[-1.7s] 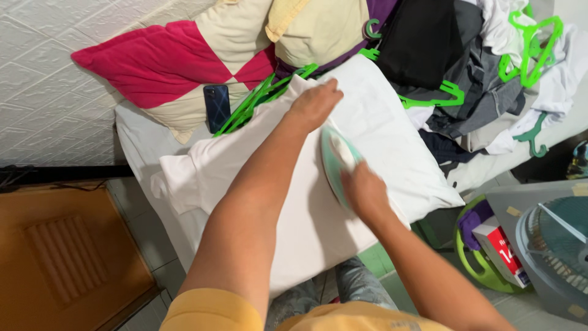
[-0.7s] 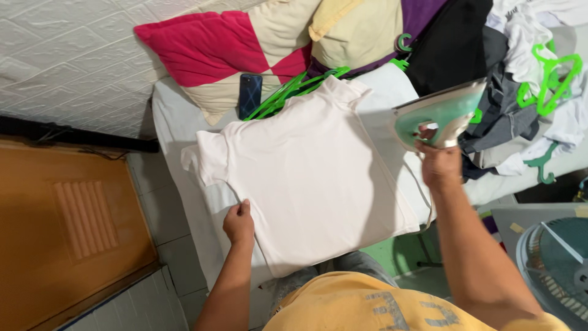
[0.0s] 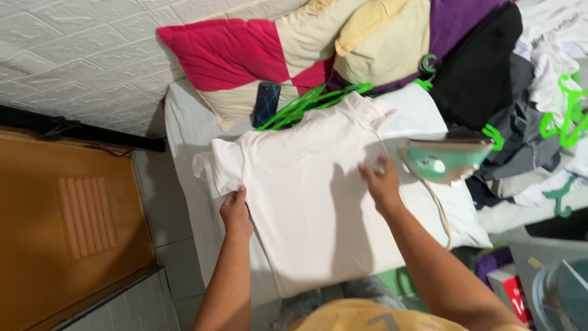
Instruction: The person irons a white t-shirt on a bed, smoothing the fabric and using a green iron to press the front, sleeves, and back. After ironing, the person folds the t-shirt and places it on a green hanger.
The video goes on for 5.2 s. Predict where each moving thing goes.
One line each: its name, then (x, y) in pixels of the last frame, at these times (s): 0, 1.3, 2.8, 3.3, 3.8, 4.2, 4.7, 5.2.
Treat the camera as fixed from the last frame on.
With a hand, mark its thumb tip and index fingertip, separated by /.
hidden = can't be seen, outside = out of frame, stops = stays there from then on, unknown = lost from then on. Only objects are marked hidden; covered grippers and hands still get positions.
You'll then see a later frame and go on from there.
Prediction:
green and white iron: (445, 159) (445, 159) (247, 226) (261, 257) (300, 231) (318, 189) (410, 236) (303, 309)
white t-shirt: (312, 193) (311, 172) (311, 172) (311, 172) (311, 172) (311, 172) (318, 185) (323, 180)
left hand: (242, 186)/(245, 193) (258, 228)/(244, 218) (212, 250)/(214, 244) (232, 232)/(232, 215) (291, 253)/(284, 219) (295, 256)/(286, 222) (284, 258)/(273, 257) (261, 273)/(262, 267)
right hand: (363, 168)/(378, 159) (423, 193)/(455, 184) (266, 225)/(280, 219) (287, 255)/(300, 249) (330, 220)/(345, 219) (342, 169)/(355, 171) (411, 204)/(429, 197) (306, 261)/(311, 241)

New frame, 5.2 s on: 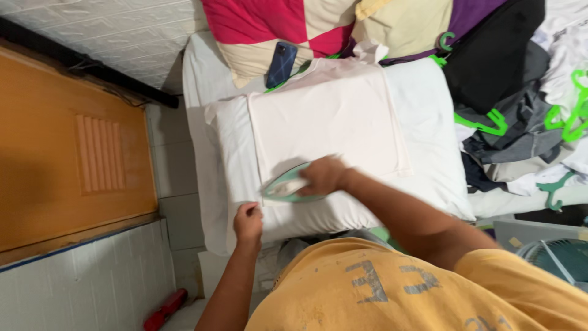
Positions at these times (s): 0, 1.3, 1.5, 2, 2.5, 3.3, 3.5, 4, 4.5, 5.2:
green and white iron: (296, 184) (498, 120) (516, 179) stops
white t-shirt: (326, 124) (329, 131) (337, 122) (324, 97) (278, 100) (344, 75) (338, 22) (332, 24) (330, 106) (347, 25)
left hand: (257, 209)/(258, 204) (287, 179)/(283, 169) (307, 157)/(303, 147) (231, 105)/(221, 87) outside (218, 6)/(219, 4) outside outside (327, 76)/(328, 45) (323, 158)/(320, 96)
right hand: (300, 195)/(307, 181) (427, 132)/(441, 123) (424, 137)/(441, 134) (432, 109)/(432, 89) (413, 190)/(378, 179) outside outside outside (364, 40)/(373, 7) outside

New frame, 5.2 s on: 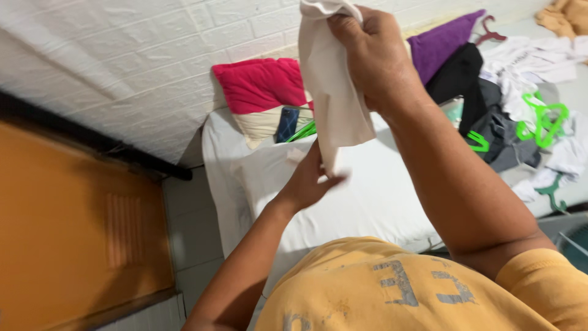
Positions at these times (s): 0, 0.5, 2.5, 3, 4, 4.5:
white t-shirt: (335, 87) (320, 173) (302, 146) (258, 157) (330, 152) (333, 172)
bright green plastic hanger: (477, 142) (477, 142) outside (326, 107) (333, 105) (342, 103)
black garment: (459, 81) (459, 81) (434, 19) (338, 179) (265, 121) (274, 140)
left hand: (340, 176)/(328, 134) (308, 155)/(313, 138) (258, 152)/(277, 124) (305, 155)/(293, 127) (284, 140)/(271, 139) (319, 151)/(324, 142)
right hand: (338, 19)/(326, 29) (361, 123)/(335, 105) outside (334, 123)/(339, 128) (360, 110)/(362, 103) (362, 102)/(364, 95)

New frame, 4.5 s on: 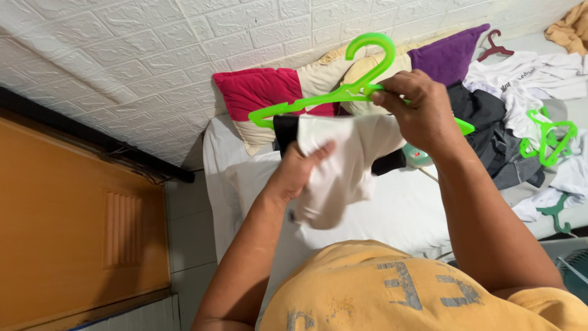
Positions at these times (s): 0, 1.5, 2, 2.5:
white t-shirt: (342, 165) (361, 156) (358, 160) (359, 169)
bright green plastic hanger: (354, 94) (364, 89) (344, 86) (338, 92)
black garment: (286, 131) (296, 117) (273, 136) (265, 133)
left hand: (329, 144)/(335, 136) (320, 132)/(317, 130) (356, 133)/(357, 120) (365, 145)/(359, 121)
right hand: (375, 97)/(377, 90) (390, 91)/(390, 93) (394, 131)/(400, 97) (414, 131)/(418, 122)

